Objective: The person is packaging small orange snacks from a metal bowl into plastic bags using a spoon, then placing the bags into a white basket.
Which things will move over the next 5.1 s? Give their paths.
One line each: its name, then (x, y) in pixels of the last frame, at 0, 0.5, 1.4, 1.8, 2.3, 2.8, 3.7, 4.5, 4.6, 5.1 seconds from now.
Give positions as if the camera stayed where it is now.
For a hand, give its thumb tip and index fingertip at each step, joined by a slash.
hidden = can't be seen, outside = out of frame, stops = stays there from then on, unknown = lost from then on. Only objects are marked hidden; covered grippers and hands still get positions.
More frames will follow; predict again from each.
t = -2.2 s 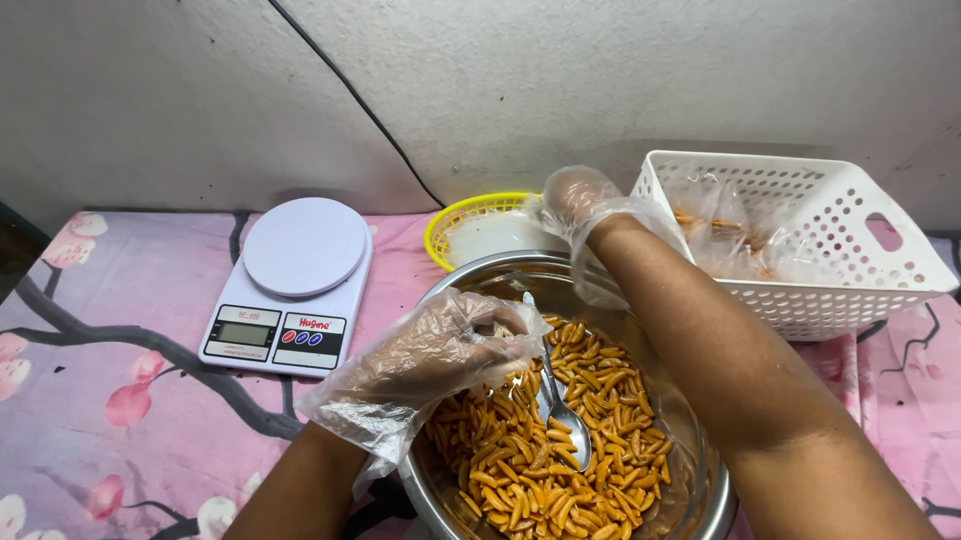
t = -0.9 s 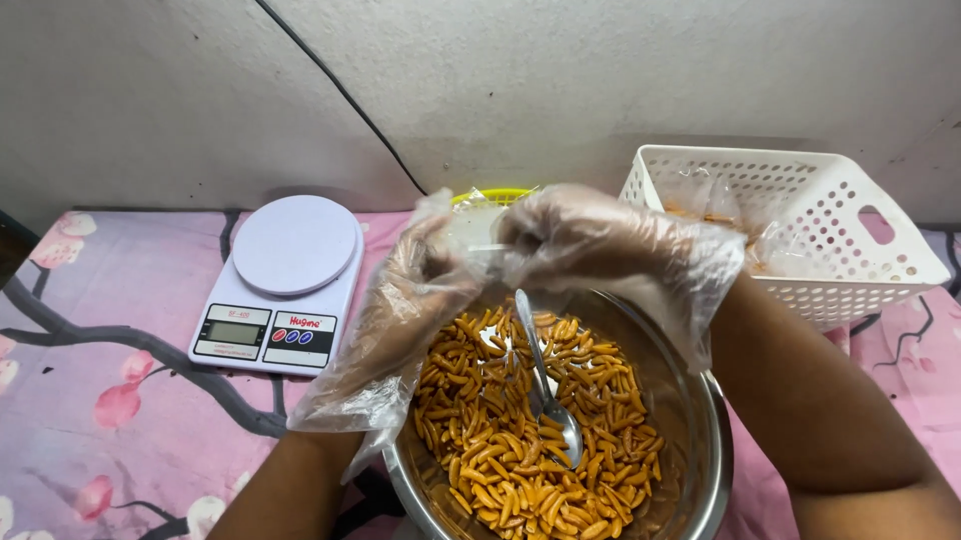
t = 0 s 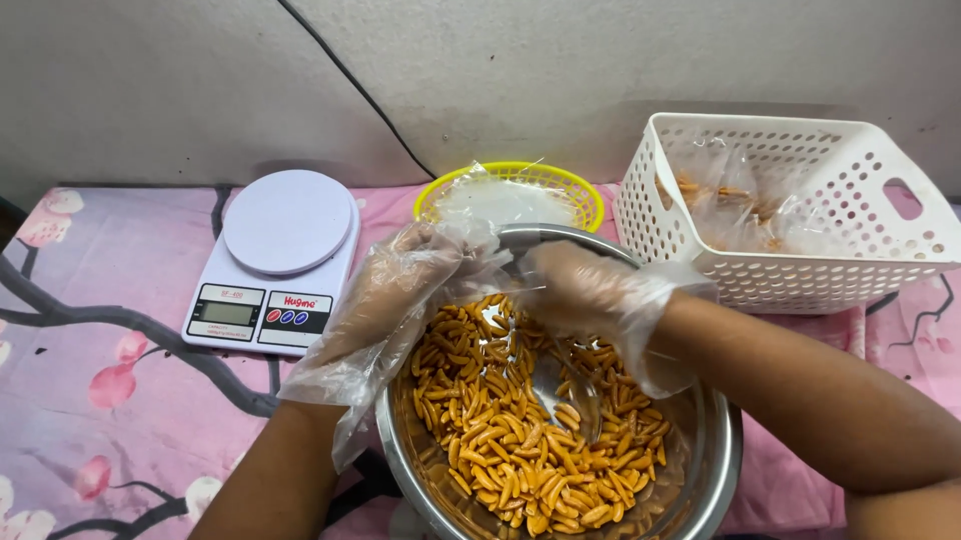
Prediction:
metal spoon: (568, 375) (540, 416) (572, 359) (605, 312) (689, 200) (590, 230) (579, 256) (627, 228) (596, 248) (579, 334)
small clear plastic bag: (483, 273) (499, 261) (491, 268) (499, 262) (495, 271) (481, 283) (510, 284) (491, 282) stops
left hand: (483, 268)/(479, 243) (455, 250)/(467, 236) (459, 250)/(481, 248) (464, 249)/(492, 225) (471, 253)/(480, 230) (450, 249)/(473, 250) (516, 258)/(542, 219) (517, 296)/(482, 186) (516, 304)/(487, 202) (519, 310)/(497, 213)
right hand: (519, 293)/(529, 303) (581, 361)/(557, 369) (572, 296)/(571, 327) (649, 254)/(615, 275) (871, 163)/(837, 178) (690, 189)/(678, 187) (657, 234)/(655, 217) (678, 174)/(670, 191) (632, 202)/(618, 209) (581, 272)/(575, 292)

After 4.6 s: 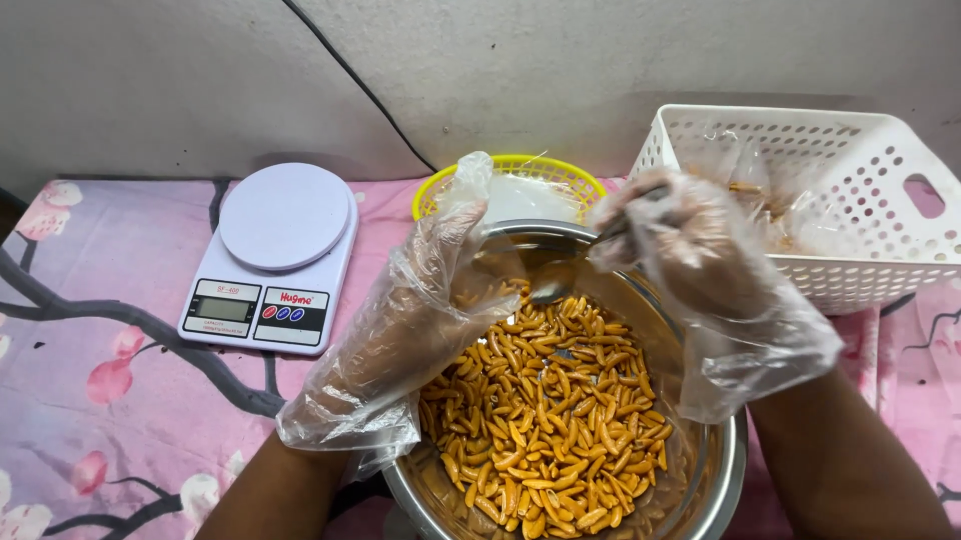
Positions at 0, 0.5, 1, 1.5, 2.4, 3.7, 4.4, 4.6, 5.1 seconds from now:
metal spoon: (595, 246) (576, 335) (637, 273) (626, 236) (688, 199) (689, 205) (607, 228) (598, 228) (690, 182)
small clear plastic bag: (488, 282) (489, 284) (494, 287) (489, 290) (478, 290) (489, 304) (492, 309) stops
left hand: (512, 303)/(481, 198) (515, 310)/(491, 209) (518, 318)/(504, 218) (519, 316)/(509, 219) (496, 309)/(504, 226) (479, 280)/(523, 266) (481, 288)/(509, 258) (486, 281)/(523, 252) (482, 288)/(521, 267)
right hand: (634, 198)/(619, 205) (580, 270)/(574, 290) (720, 193)/(694, 184) (734, 167)/(726, 174) (936, 215)/(909, 175) (825, 144)/(806, 141) (733, 177)/(729, 176) (714, 172)/(709, 178) (843, 127)/(831, 130)

